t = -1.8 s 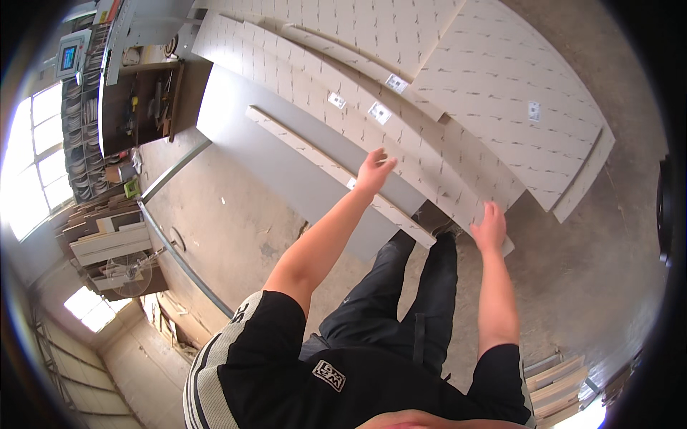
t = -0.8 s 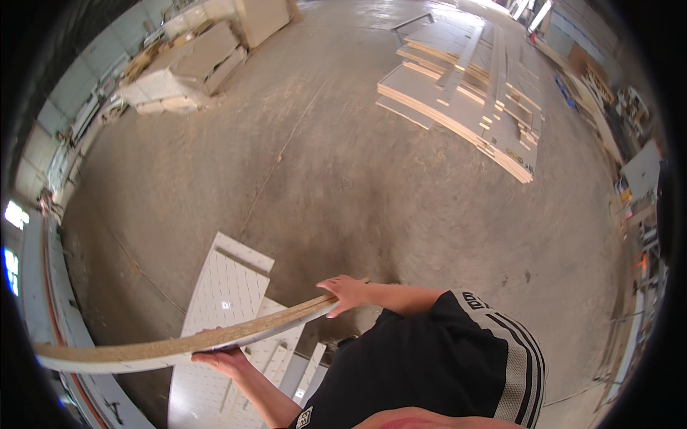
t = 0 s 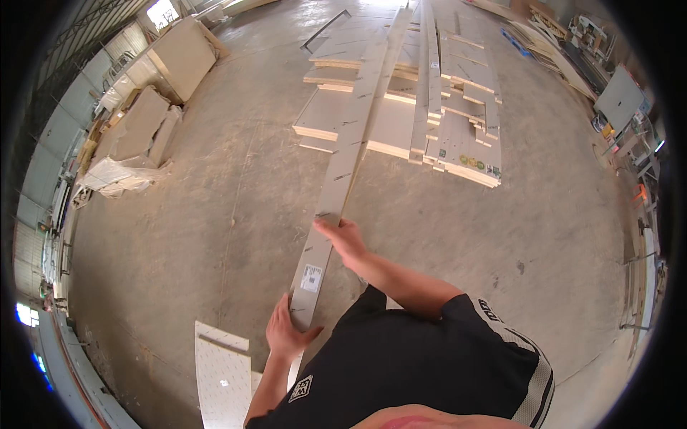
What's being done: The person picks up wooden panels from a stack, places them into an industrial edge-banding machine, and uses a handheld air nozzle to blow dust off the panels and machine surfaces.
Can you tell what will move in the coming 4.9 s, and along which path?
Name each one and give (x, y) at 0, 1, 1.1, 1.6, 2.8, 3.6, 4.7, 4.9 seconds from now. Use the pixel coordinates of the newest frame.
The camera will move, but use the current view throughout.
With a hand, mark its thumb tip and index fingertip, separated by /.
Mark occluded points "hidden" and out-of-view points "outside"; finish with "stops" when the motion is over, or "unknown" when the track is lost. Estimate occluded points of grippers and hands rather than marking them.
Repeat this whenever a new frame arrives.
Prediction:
long beige laminated board strip: (352, 145) (378, 58) (387, 43) (415, 12) hidden hidden hidden hidden
short narrow beige strip with label: (312, 425) (312, 425) (312, 425) (312, 425) (312, 425) (312, 425) (301, 395) (299, 394)
left hand: (317, 325)/(288, 298) (347, 148)/(330, 133) (358, 116)/(343, 100) (384, 54)/(374, 42) (359, 285)/(347, 285) (345, 382)/(344, 384) (290, 412)/(303, 420) (289, 412)/(302, 420)
right hand: (318, 222)/(317, 224) (382, 102)/(381, 106) (405, 121)/(402, 119) (463, 140)/(461, 135) (363, 173)/(363, 189) (307, 381)/(314, 376) (259, 413)/(261, 405) (269, 418)/(267, 408)

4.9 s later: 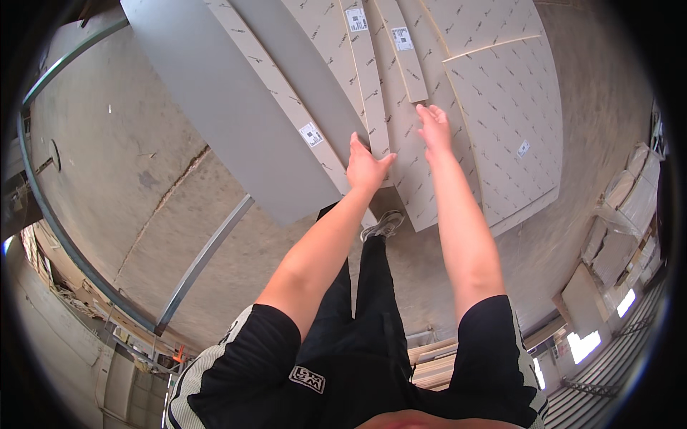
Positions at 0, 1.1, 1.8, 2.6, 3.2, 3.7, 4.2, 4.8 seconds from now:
narrow beige strip with label: (290, 105) (317, 134) (304, 112) (382, 265) outside outside (392, 428) hidden
short narrow beige strip with label: (366, 66) (282, 103) (296, 103) (410, 357) outside outside outside hidden
left hand: (390, 157)/(352, 137) (337, 182)/(306, 172) (352, 177)/(329, 168) (405, 322)/(425, 301) outside (430, 401)/(431, 390) (432, 397)/(432, 390) (413, 399)/(415, 391)
right hand: (419, 104)/(428, 104) (366, 207)/(374, 197) (353, 206)/(364, 194) (362, 363)/(385, 348) outside outside/(359, 425) (384, 424)/(380, 412) (389, 411)/(387, 401)

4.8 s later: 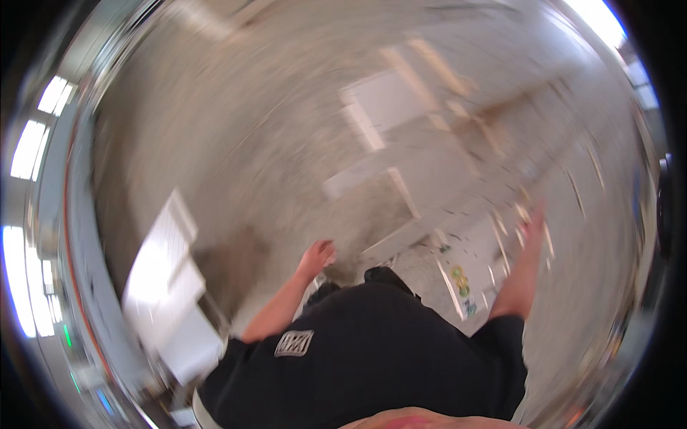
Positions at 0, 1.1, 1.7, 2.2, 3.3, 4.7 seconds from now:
rectangular beige panel with label: (159, 252) (159, 252) (159, 252) (159, 255) (137, 333) (118, 367)
left hand: (330, 247)/(329, 243) (244, 324)/(250, 323) (196, 292)/(199, 291) (184, 274)/(190, 274) (174, 351)/(174, 345) (178, 362)/(187, 368)
right hand: (540, 202)/(532, 205) (266, 248)/(269, 253) (220, 250)/(226, 256) (212, 296)/(220, 297) (163, 277)/(172, 285) (143, 333)/(152, 331)

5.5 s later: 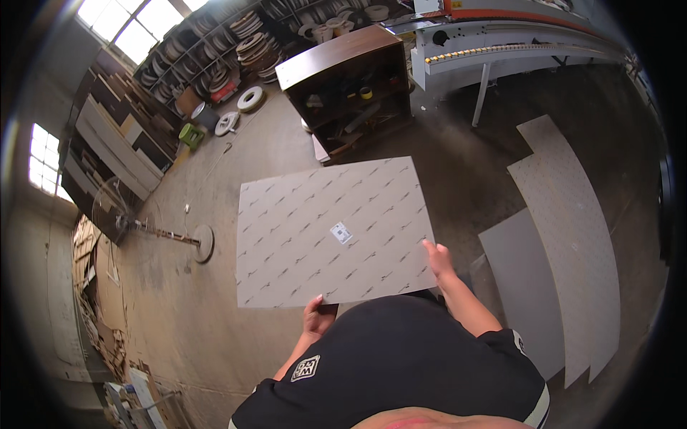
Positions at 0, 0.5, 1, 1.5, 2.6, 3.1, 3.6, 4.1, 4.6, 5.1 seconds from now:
rectangular beige panel with label: (336, 233) (327, 241) (329, 190) (326, 188) (395, 175) (391, 176) (389, 181) (392, 180) (395, 178) (401, 177)
air blow gun with long nozzle and hose: hidden hidden hidden hidden (322, 74) (362, 216) (303, 222) (292, 152) (306, 216) (324, 159)
left hand: (322, 298)/(329, 288) (301, 281)/(313, 278) (289, 211)/(299, 207) (274, 178)/(282, 183) (318, 81)/(318, 75) (331, 204)/(332, 197) (274, 214)/(277, 206) (282, 168)/(277, 171) (286, 204)/(288, 202) (309, 174)/(304, 175)
right hand: (426, 242)/(429, 256) (419, 283)/(412, 288) (382, 289)/(378, 287) (322, 289)/(335, 301) (386, 275)/(386, 280) (393, 280)/(382, 276) (393, 276)/(382, 275) (398, 272)/(387, 274) (395, 273)/(389, 276) (396, 259)/(396, 260)

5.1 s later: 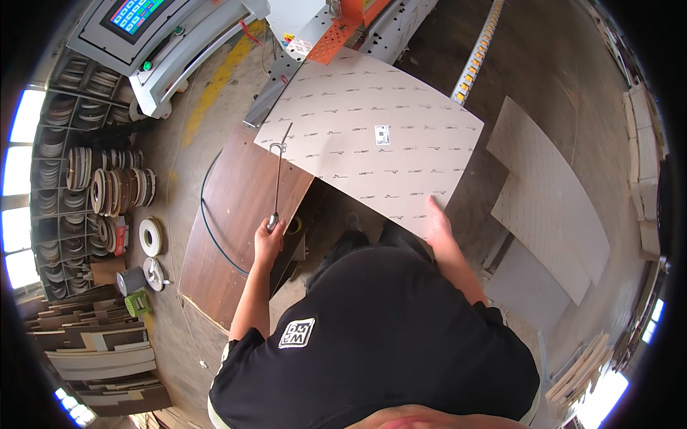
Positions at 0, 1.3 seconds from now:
rectangular beige panel with label: (378, 135) (432, 61)
air blow gun with long nozzle and hose: (277, 193) (435, 215)
left hand: (283, 221)/(279, 227) (408, 228)/(408, 216)
right hand: (430, 197)/(421, 196) (434, 297)/(434, 298)

